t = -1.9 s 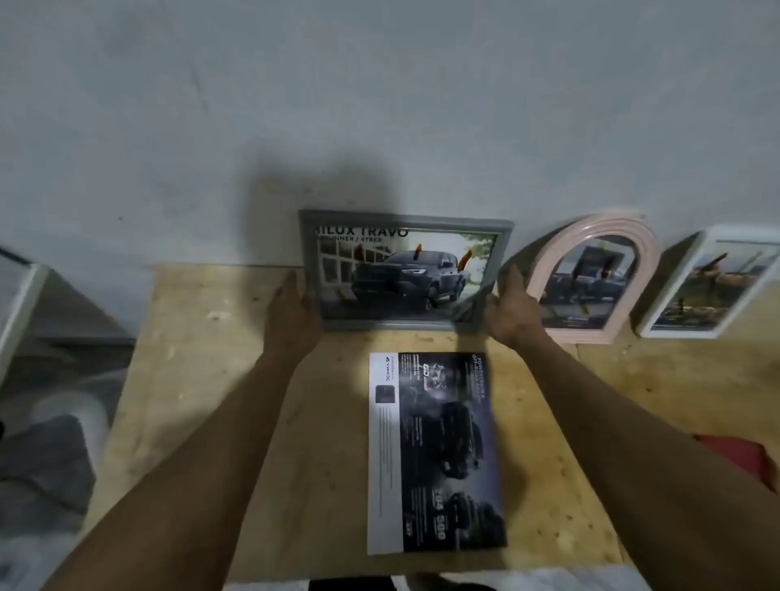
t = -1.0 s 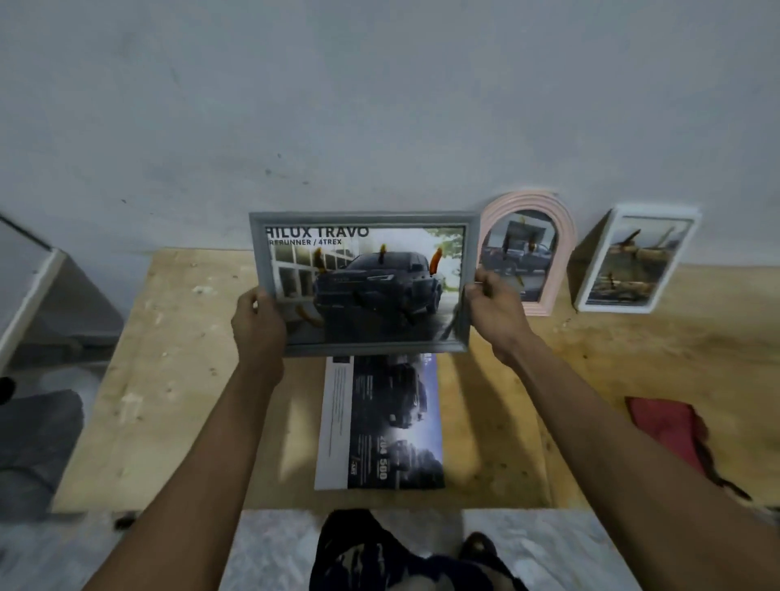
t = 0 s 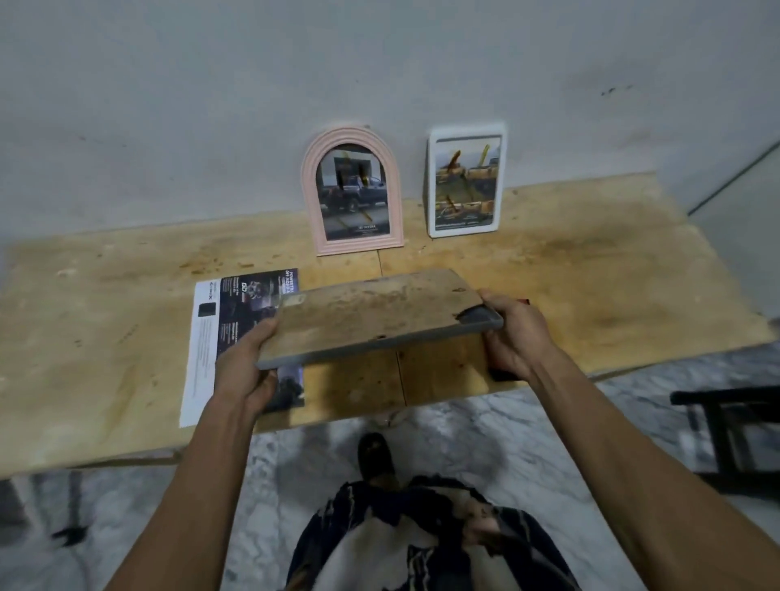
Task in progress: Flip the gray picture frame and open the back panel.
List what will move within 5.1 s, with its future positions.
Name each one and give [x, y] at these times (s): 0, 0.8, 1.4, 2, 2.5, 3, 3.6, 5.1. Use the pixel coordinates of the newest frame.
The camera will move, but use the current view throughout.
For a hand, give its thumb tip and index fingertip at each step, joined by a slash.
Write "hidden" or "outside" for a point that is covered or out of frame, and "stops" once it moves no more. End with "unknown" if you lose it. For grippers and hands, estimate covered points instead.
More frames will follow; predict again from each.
gray picture frame: [380, 324] [387, 346] stops
brown stained back panel: [378, 313] [387, 344] [389, 340] [389, 342] [396, 344] [409, 342] [419, 336] [438, 339]
left hand: [278, 325]/[286, 321] [325, 366]/[312, 351] [360, 383]/[331, 330] [358, 386]/[331, 330] [363, 385]/[323, 328] [375, 383]/[320, 331] [377, 395]/[320, 331] [379, 398]/[328, 333]
right hand: [483, 303]/[466, 300] [470, 351]/[474, 339] [459, 346]/[461, 332] [460, 332]/[465, 333] [458, 335]/[470, 348] [473, 335]/[478, 343] [485, 327]/[488, 332] [513, 321]/[514, 313]

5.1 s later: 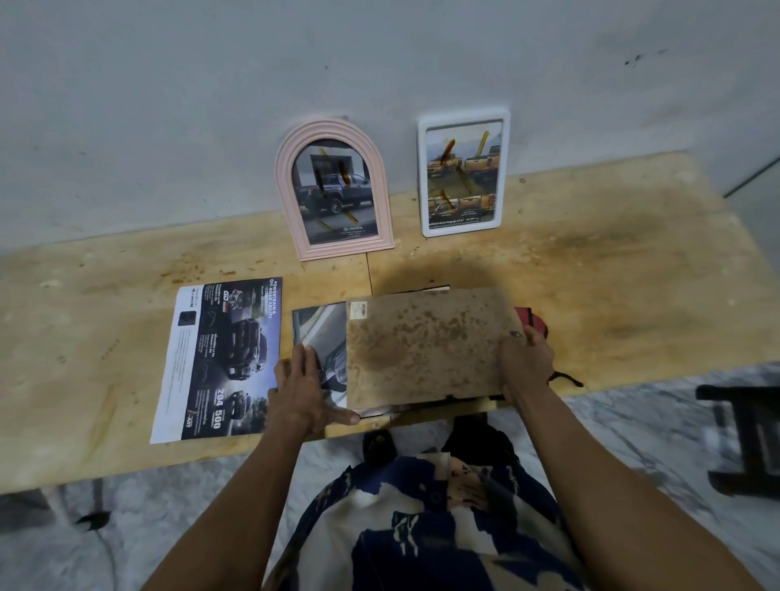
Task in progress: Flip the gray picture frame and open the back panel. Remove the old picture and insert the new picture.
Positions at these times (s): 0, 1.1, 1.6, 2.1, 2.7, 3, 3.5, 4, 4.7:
brown stained back panel: [433, 349] [498, 308] [521, 293] [520, 288] [530, 284] [540, 276] stops
gray Hilux truck picture: [329, 347] [329, 347] [329, 347] [329, 347] [329, 347] [329, 347] [364, 335] [350, 343] [367, 343]
left hand: [361, 421]/[310, 348] [444, 327]/[435, 303] [491, 303]/[459, 292] [472, 306]/[474, 298] [484, 296]/[470, 288] [409, 331]/[391, 322] [329, 367]/[325, 366] [315, 358]/[309, 347] [316, 353]/[315, 355]
right hand: [511, 337]/[513, 326] [592, 299]/[612, 297] [625, 271]/[625, 269] [619, 271]/[625, 268] [592, 278]/[610, 260] [505, 291]/[505, 293] [427, 347]/[433, 326] [424, 355]/[434, 324] [424, 356]/[435, 329]

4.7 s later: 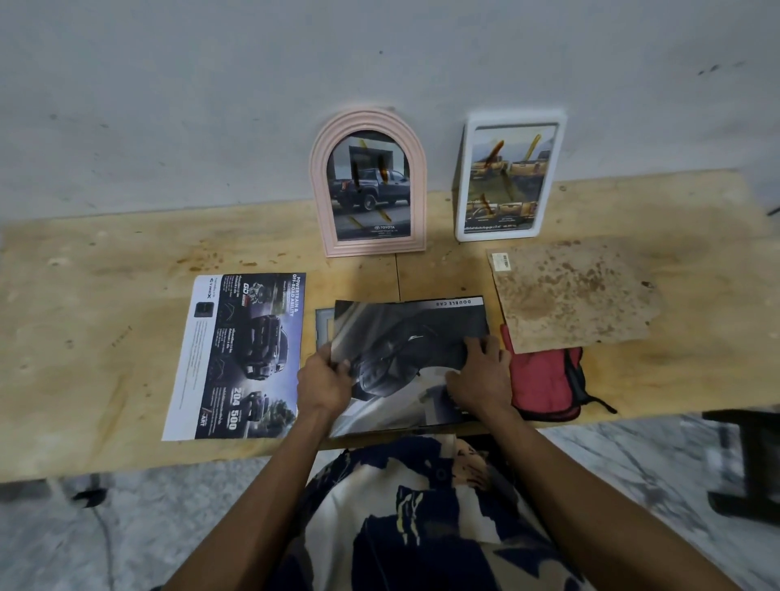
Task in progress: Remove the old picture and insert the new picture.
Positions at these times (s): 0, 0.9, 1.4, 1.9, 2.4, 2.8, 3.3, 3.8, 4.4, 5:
gray Hilux truck picture: [409, 363] [328, 363] [288, 425] [162, 390] [101, 368] stops
purple car brochure picture with car interior on reverse: [236, 355] [236, 355] [236, 355] [236, 355] [236, 355] [236, 355] [242, 354] [233, 362] [223, 356] [225, 388]
left hand: [343, 361]/[342, 363] [259, 409]/[258, 406] [250, 518]/[253, 508] [80, 432]/[76, 409] [25, 397]/[11, 381] [39, 399]/[33, 382] [143, 381]/[149, 382] [183, 385]/[174, 382] [163, 392]/[159, 395] [176, 451]/[162, 429]
right hand: [454, 370]/[466, 342] [425, 348]/[434, 352] [346, 455]/[354, 424] [199, 388]/[197, 366] [133, 372]/[139, 355] [140, 369]/[153, 356] [243, 382]/[279, 359] [262, 374]/[287, 352] [277, 357]/[281, 357] [253, 457]/[260, 440]

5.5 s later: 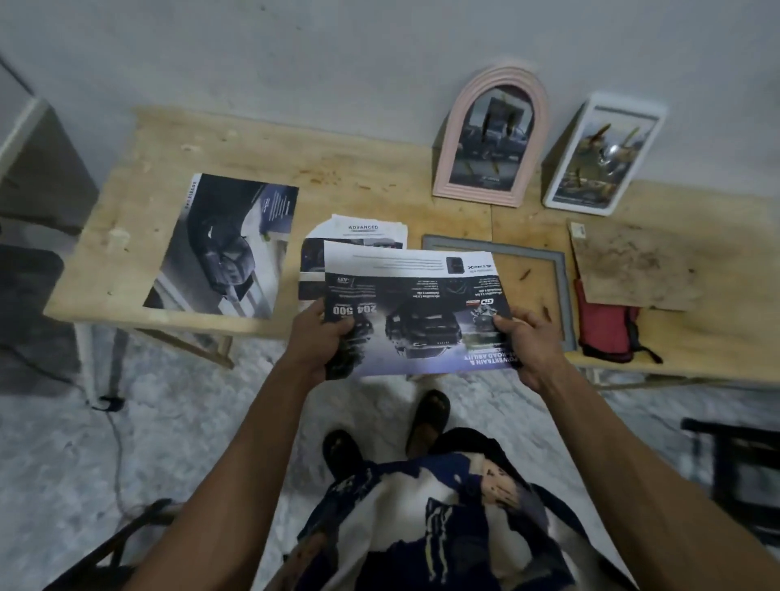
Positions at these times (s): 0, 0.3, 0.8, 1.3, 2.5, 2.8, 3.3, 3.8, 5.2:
brown stained back panel: [639, 267] [639, 267] [639, 267] [639, 267] [639, 267] [639, 267] [612, 277] [609, 278] [511, 301]
purple car brochure picture with car interior on reverse: [417, 312] [491, 301] [526, 283] [534, 277] [536, 274] [555, 273] [531, 243] stops
left hand: [352, 324]/[351, 304] [426, 303]/[403, 283] [452, 299]/[447, 282] [464, 302]/[441, 279] [465, 316]/[431, 275] [492, 301]/[460, 274] [611, 272]/[580, 250] [618, 269]/[610, 267] [492, 283]/[470, 284]
right hand: [491, 322]/[495, 315] [559, 328]/[558, 318] [574, 303]/[574, 299] [565, 302]/[571, 293] [559, 321]/[559, 292] [597, 311]/[596, 297] [682, 290]/[692, 276] [701, 280]/[703, 271] [591, 284]/[603, 276]

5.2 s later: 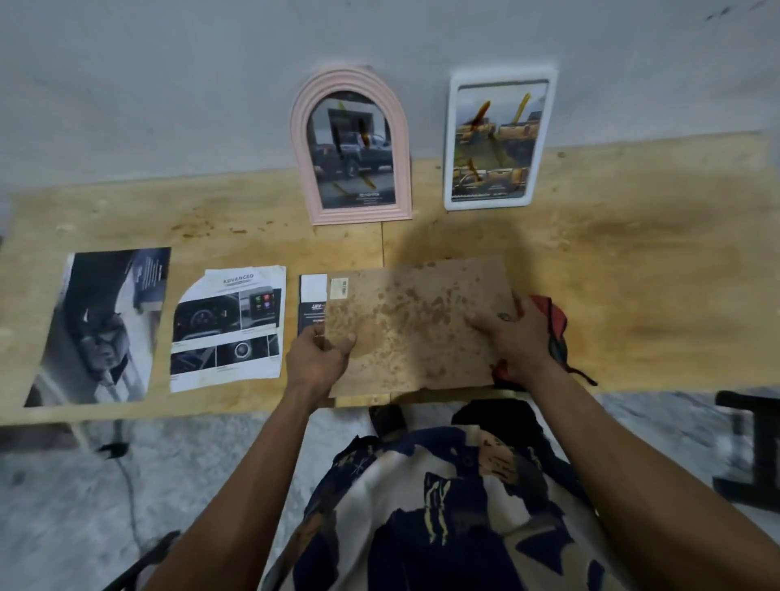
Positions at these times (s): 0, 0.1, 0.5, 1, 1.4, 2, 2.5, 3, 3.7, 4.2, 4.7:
brown stained back panel: [420, 327] [423, 329] [438, 323] [417, 328] [389, 329] stops
left hand: [353, 333]/[335, 335] [335, 336]/[317, 329] [313, 357]/[304, 330] [309, 352]/[304, 329] [317, 352]/[303, 333] [358, 355]/[327, 297] [365, 355]/[330, 297] [363, 353]/[329, 296] [355, 371]/[327, 299] [354, 368]/[328, 315] [332, 381]/[296, 339]
right hand: [468, 315]/[497, 295] [473, 320]/[498, 299] [487, 314]/[522, 288] [461, 321]/[491, 299] [432, 319]/[467, 305] [400, 320]/[427, 263] [394, 331]/[420, 283] [417, 360]/[429, 317] [432, 334]/[444, 286] [431, 341]/[444, 286] [452, 354]/[462, 334]

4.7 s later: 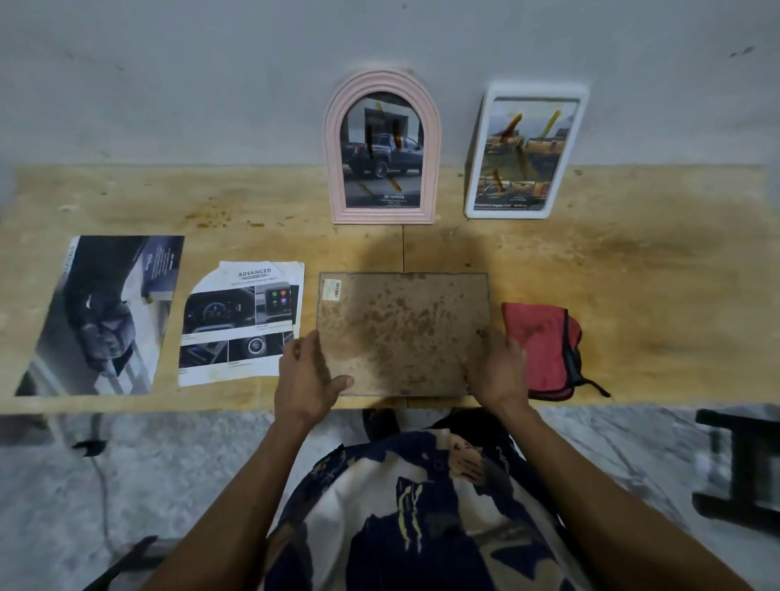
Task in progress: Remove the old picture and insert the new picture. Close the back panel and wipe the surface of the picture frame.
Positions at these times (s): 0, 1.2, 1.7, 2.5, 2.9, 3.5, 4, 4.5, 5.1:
gray picture frame: [403, 334] [383, 277] [395, 310] [400, 327] stops
purple car brochure picture with car interior on reverse: hidden [383, 278] [395, 310] [400, 327] stops
red cloth with black trim: [544, 349] [544, 349] [544, 349] [544, 349] [544, 349] [537, 341] [512, 318] [467, 306] [445, 299]
left hand: [353, 380]/[316, 336] [259, 205]/[274, 237] [305, 286]/[307, 296] [326, 346]/[331, 329] [320, 339]/[322, 339] [315, 334]/[320, 339] [322, 329]/[321, 334] [324, 313]/[317, 290] [325, 313]/[312, 287]
right hand: [473, 358]/[482, 339] [503, 219]/[505, 226] [497, 311]/[484, 308] [485, 330]/[484, 323] [484, 346]/[492, 321] [514, 341]/[537, 318] [534, 296]/[527, 299] [464, 292]/[470, 285] [427, 307]/[429, 285]

